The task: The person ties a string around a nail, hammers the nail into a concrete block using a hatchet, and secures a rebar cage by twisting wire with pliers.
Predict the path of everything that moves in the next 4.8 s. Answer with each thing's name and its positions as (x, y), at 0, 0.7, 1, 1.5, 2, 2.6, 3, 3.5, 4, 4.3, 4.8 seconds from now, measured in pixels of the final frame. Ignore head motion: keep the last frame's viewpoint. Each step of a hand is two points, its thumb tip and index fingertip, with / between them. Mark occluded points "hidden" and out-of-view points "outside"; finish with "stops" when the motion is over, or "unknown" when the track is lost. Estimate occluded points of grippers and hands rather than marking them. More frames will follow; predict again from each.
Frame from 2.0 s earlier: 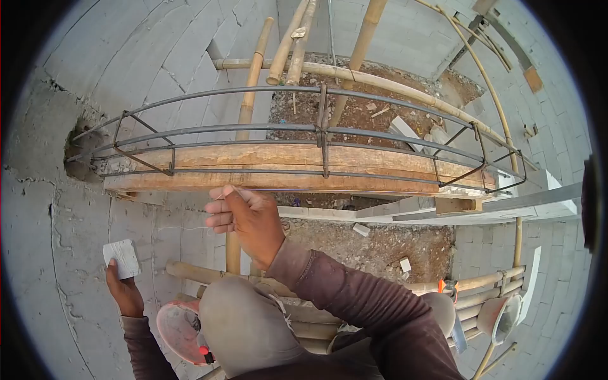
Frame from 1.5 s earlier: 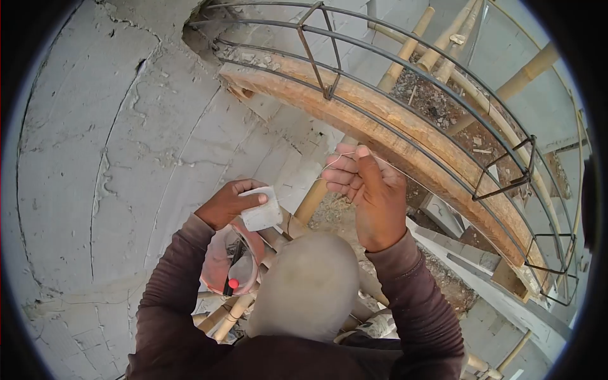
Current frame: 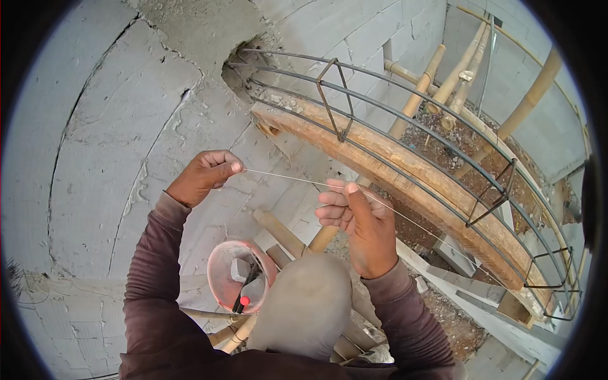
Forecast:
thin white string with nail: (290, 178) (292, 150) (300, 169) hidden hidden (319, 162) (319, 164) hidden hidden hidden hidden
wooden-handled hatchet: hidden hidden hidden hidden outside outside outside outside outside (415, 367) (424, 329)
left hand: (242, 168)/(241, 176) (235, 112)/(223, 119) (243, 109)/(230, 116) (237, 103)/(223, 104) (246, 97)/(232, 102) (247, 101)/(236, 105) (245, 101)/(234, 105) (248, 100)/(235, 104) (237, 89)/(224, 88) (246, 100)/(234, 103) (248, 101)/(237, 104)
right hand: (357, 182)/(333, 183) (353, 192)/(336, 194) (343, 215)/(335, 218) (361, 234)/(356, 240) (359, 227)/(359, 227) (385, 210)/(377, 213) (382, 208)/(375, 212) (358, 245)/(364, 242) (457, 366)/(455, 373) (403, 369)/(404, 371) (428, 352)/(432, 352)

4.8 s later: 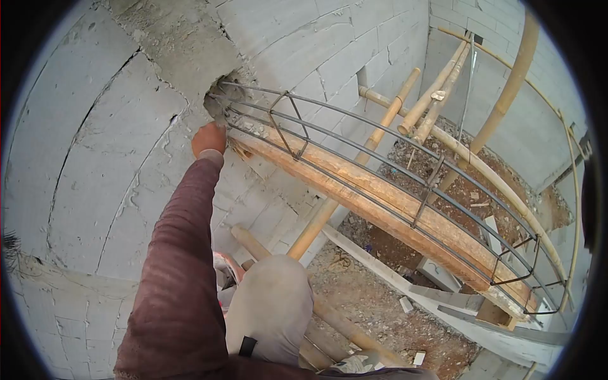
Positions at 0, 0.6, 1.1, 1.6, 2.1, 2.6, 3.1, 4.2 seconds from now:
wooden-handled hatchet: (395, 339) (393, 274) (248, 191) (241, 180) (253, 162) (250, 164) (251, 160) (255, 181)
right hand: (404, 364)/(409, 363) (395, 299)/(403, 286) (264, 213)/(271, 201) (259, 193)/(264, 181) (263, 182)/(269, 170) (261, 185)/(266, 174) (261, 182)/(268, 170) (272, 203)/(277, 192)

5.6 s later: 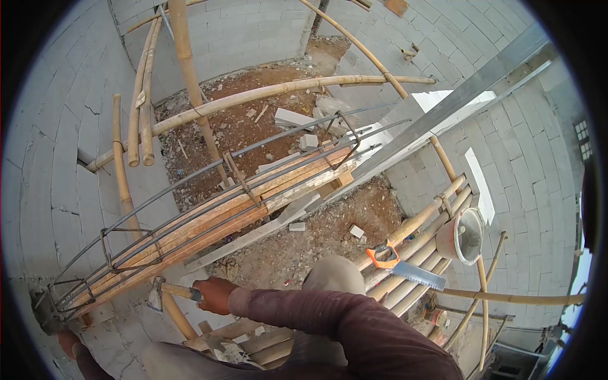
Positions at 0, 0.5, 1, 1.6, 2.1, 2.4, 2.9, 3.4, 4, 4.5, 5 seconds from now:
wooden-handled hatchet: (177, 292) (176, 292) (168, 299) (153, 307) (120, 325) (118, 330) (108, 331) (104, 328) (138, 321) (177, 321) (190, 305)
left hand: (63, 325)/(62, 331) (62, 322)/(63, 330) (61, 323)/(64, 332) (63, 329)/(66, 336) (62, 328)/(66, 334) (62, 327)/(66, 333) (62, 328)/(65, 334) (62, 329)/(66, 335) (70, 334)/(76, 340) (120, 326)/(123, 334) (156, 324)/(154, 326)
right hand: (203, 307)/(200, 293) (199, 306)/(196, 291) (190, 311)/(187, 297) (175, 314)/(167, 300) (143, 330)/(136, 317) (139, 335)/(132, 322) (125, 332)/(119, 322) (120, 329)/(115, 318) (160, 326)/(152, 312) (197, 329)/(202, 321) (215, 319)/(219, 308)

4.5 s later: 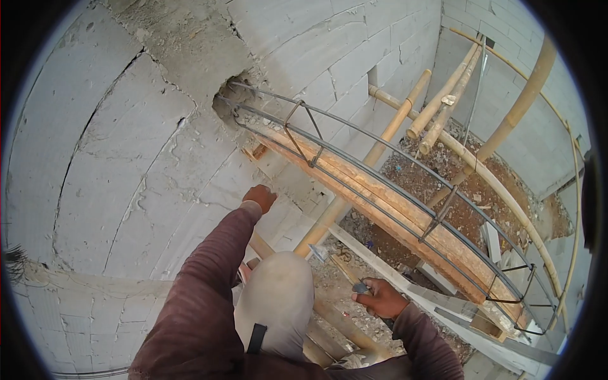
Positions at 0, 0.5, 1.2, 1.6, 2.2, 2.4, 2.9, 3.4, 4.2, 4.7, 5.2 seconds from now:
wooden-handled hatchet: (345, 271) (376, 284) (370, 300) (382, 310) (455, 369) outside outside outside outside outside (389, 363)
left hand: (276, 194)/(266, 199) (298, 233)/(293, 230) (226, 230)/(217, 236) (304, 242)/(306, 229) (355, 271)/(355, 260) (379, 286)/(380, 273) (334, 259)/(328, 252) (354, 275)/(346, 273) (297, 300)/(291, 298) (343, 261)/(335, 255) (302, 249)/(295, 244)
right hand: (352, 297)/(356, 295) (376, 311)/(382, 308) (381, 329)/(387, 307) (387, 337)/(396, 316) outside/(444, 378) outside outside outside outside outside (409, 374)/(414, 374)

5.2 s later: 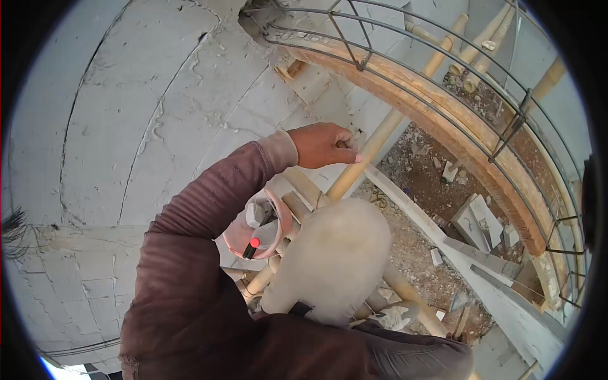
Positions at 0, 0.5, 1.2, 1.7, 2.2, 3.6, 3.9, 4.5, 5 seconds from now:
wooden-handled hatchet: (434, 316) (422, 214) (342, 166) (245, 202) (249, 201) (237, 198) stops
black long-handled pliers: (257, 239) (256, 240) (238, 215) (201, 219) (201, 225) (292, 112) (270, 46) (268, 46) (277, 86)
left hand: (355, 161)/(344, 159) (265, 230)/(261, 232) (236, 237)/(225, 229) (205, 235)/(198, 240) (192, 218)/(203, 228) (296, 73)/(304, 96) (283, 28)/(279, 47) (279, 26)/(278, 48) (274, 51)/(278, 59)
right hand: (448, 335)/(453, 337) (438, 246)/(449, 232) (371, 193)/(366, 167) (275, 228)/(269, 206) (238, 223)/(250, 215) (292, 123)/(287, 134) (277, 50)/(269, 61) (272, 38)/(269, 51) (272, 94)/(280, 93)

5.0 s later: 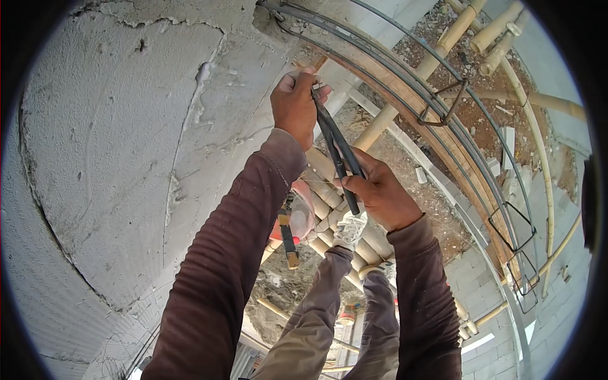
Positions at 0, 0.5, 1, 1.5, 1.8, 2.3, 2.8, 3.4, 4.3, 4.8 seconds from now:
black long-handled pliers: (335, 147) (347, 167) (358, 188) (330, 102) (318, 94) (318, 93) (315, 88) (321, 74) (315, 87) (317, 82)
left hand: (312, 69)/(312, 72) (321, 82)/(331, 87) (323, 104)/(329, 109) (317, 55)/(324, 79) (316, 41)/(313, 65) (319, 42)/(312, 65) (320, 40)/(310, 59) (318, 44)/(321, 61) (319, 35)/(323, 52) (301, 38)/(318, 50)
right hand: (343, 182)/(336, 150) (367, 215)/(351, 182) (372, 234)/(358, 212) (337, 116)/(315, 101) (324, 91)/(303, 84) (326, 91)/(308, 86) (320, 98)/(306, 92) (310, 92)/(321, 101) (314, 111)/(329, 101) (319, 115)/(331, 113)

